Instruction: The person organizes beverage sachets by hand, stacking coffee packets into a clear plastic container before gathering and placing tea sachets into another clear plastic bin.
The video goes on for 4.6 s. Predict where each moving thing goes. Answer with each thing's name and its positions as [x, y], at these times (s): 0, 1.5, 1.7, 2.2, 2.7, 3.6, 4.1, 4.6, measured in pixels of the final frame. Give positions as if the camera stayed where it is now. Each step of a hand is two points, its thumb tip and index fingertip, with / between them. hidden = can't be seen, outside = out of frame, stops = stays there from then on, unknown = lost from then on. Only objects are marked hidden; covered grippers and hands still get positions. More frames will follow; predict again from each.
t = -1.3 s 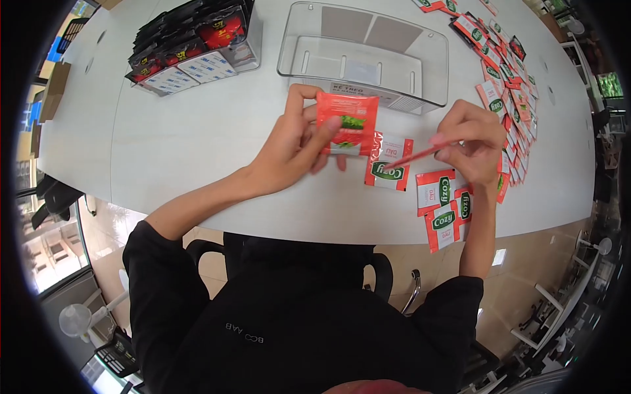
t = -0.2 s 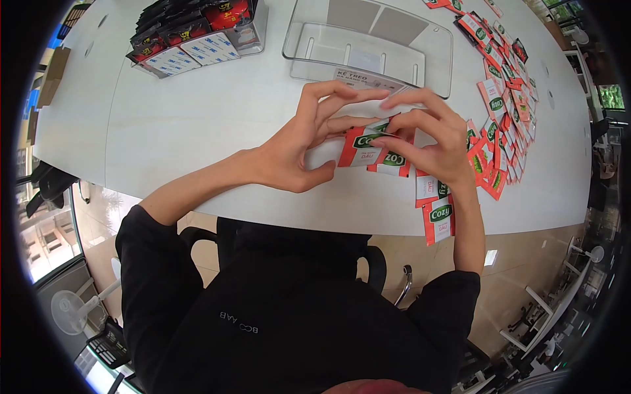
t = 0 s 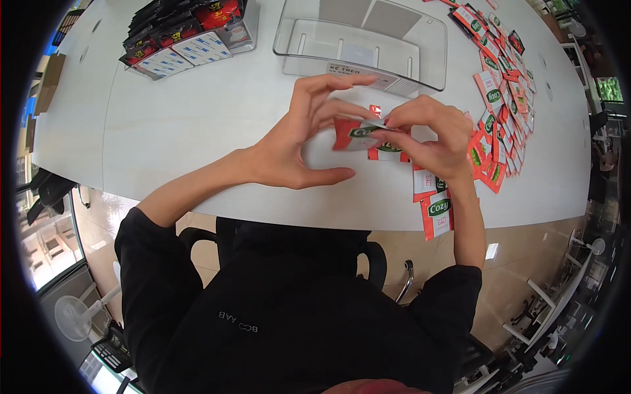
stack of red Cozy tea sachets: [357, 135] [364, 108] [364, 108] [350, 109] [357, 113] [485, 72] [547, 103] [524, 72]
left hand: [342, 166]/[357, 87] [343, 134]/[332, 104] [345, 136]/[339, 106] [345, 129]/[344, 98] [343, 129]/[342, 105] [339, 125]/[342, 85] [334, 108]/[331, 88] [331, 101]/[331, 98]
right hand: [381, 132]/[393, 121] [383, 115]/[407, 119] [377, 120]/[395, 107] [365, 133]/[370, 85] [368, 127]/[367, 98] [483, 95]/[492, 94] [526, 105]/[530, 83] [501, 86]/[512, 70]

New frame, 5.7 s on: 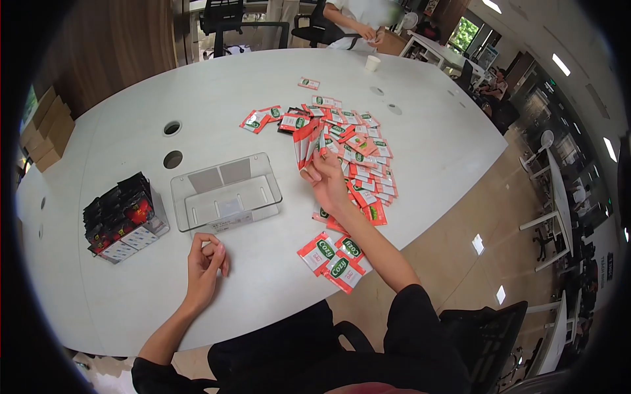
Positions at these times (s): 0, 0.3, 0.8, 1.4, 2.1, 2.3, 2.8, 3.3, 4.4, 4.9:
stack of red Cozy tea sachets: [309, 143] [306, 143] [305, 143] [305, 144] [303, 146] [302, 146] [306, 143] [303, 144] [298, 148] [295, 152]
left hand: [219, 243]/[220, 251] [224, 247]/[215, 250] [214, 240]/[209, 251] [217, 242]/[208, 250] [177, 229]/[204, 253] [180, 227]/[200, 260] [175, 229]/[197, 263] [175, 227]/[191, 260] [182, 226]/[191, 257] [182, 226]/[193, 257]
right hand: [313, 152]/[317, 156] [312, 152]/[317, 156] [312, 152]/[317, 158] [312, 152]/[315, 154] [312, 155]/[313, 154] [311, 151]/[310, 150] [314, 154]/[314, 153] [312, 152]/[316, 156] [308, 147]/[308, 156] [303, 150]/[302, 149]

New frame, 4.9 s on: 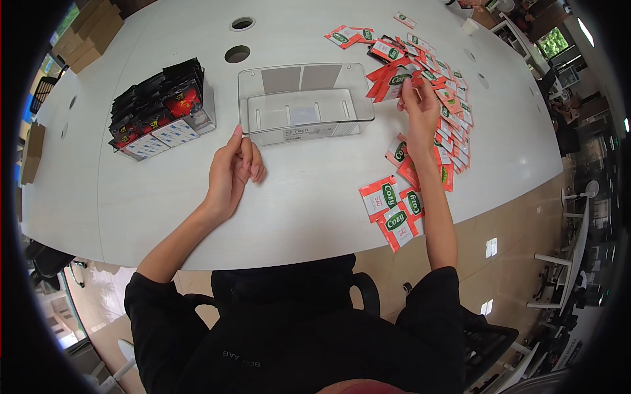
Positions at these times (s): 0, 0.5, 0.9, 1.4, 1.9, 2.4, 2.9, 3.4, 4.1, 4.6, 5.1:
stack of red Cozy tea sachets: [391, 81] [380, 88] [405, 85] [382, 106] [417, 71] [264, 92] [266, 85] stops
red and white Cozy tea sachet: [380, 197] [380, 197] [380, 197] [380, 197] [380, 197] [380, 197] [380, 197] [377, 191] [261, 94] [271, 121] [279, 117]
left hand: [235, 126]/[239, 166] [236, 128]/[240, 168] [236, 127]/[240, 166] [234, 126]/[242, 166] [234, 128]/[229, 168] [236, 130]/[232, 168] [237, 130]/[234, 168] [239, 128]/[236, 166] [240, 131]/[236, 169] [244, 137]/[241, 173] [271, 113]/[288, 97]
right hand: [405, 81]/[402, 80] [393, 88]/[395, 82] [415, 85]/[421, 77] [373, 112]/[385, 81] [395, 75]/[401, 60] [261, 98]/[261, 79] [309, 87]/[311, 66] [392, 196]/[382, 169] [284, 89]/[272, 67] [431, 151]/[443, 126] [402, 184]/[427, 152]

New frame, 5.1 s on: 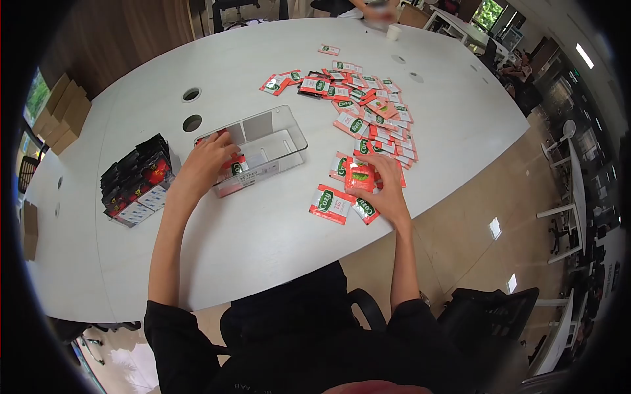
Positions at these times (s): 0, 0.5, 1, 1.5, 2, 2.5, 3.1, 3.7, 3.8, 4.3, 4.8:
stack of red Cozy tea sachets: [212, 141] [212, 141] [212, 141] [212, 141] [212, 141] [212, 141] [212, 141] [212, 141] [212, 141] [221, 145] [229, 149]
red and white Cozy tea sachet: [233, 167] [233, 168] [231, 167] [233, 168] [231, 163] [223, 149] [227, 153] [224, 158] [222, 164] [226, 167] [225, 170]
red tea sachet with green picture: [360, 176] [373, 172] [376, 173] [377, 172] [377, 172] [378, 171] stops
left hand: [225, 166]/[234, 150] [223, 156]/[228, 152] [224, 167]/[233, 154] [227, 174]/[240, 162] [232, 153]/[227, 148] [234, 145]/[221, 132] [220, 162]/[220, 137] [213, 147]/[211, 133] [213, 149]/[211, 135] [234, 159]/[243, 134] [230, 161]/[232, 136]
right hand: [350, 194]/[363, 159] [361, 187]/[375, 156] [362, 185]/[377, 156] [363, 185]/[378, 155] [363, 184]/[381, 155] [364, 181]/[381, 154] [367, 178]/[383, 154] [369, 177]/[384, 155] unknown

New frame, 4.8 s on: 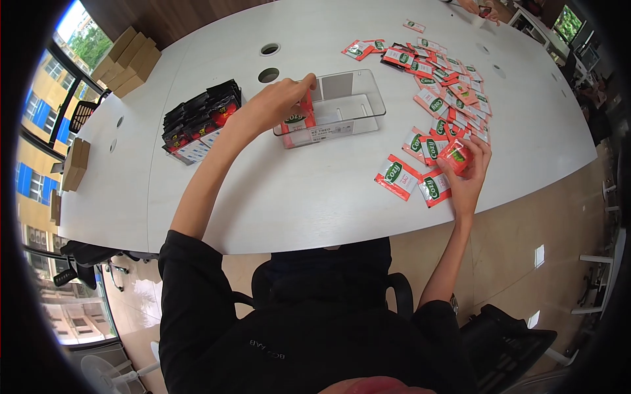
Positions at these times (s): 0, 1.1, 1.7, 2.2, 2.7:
stack of red Cozy tea sachets: [305, 103] [296, 97] [292, 100] stops
red and white Cozy tea sachet: [297, 122] [298, 100] hidden hidden hidden
red tea sachet with green picture: [456, 156] [455, 158] [466, 147] [295, 101] [285, 112]
left hand: [304, 114]/[310, 90] [289, 101]/[301, 88] [282, 125]/[253, 109] [296, 143]/[271, 126] [296, 142]/[272, 126]
right hand: [440, 160]/[460, 140] [438, 164]/[459, 144] [460, 148]/[470, 132] [293, 101]/[286, 81] [300, 98]/[301, 78]

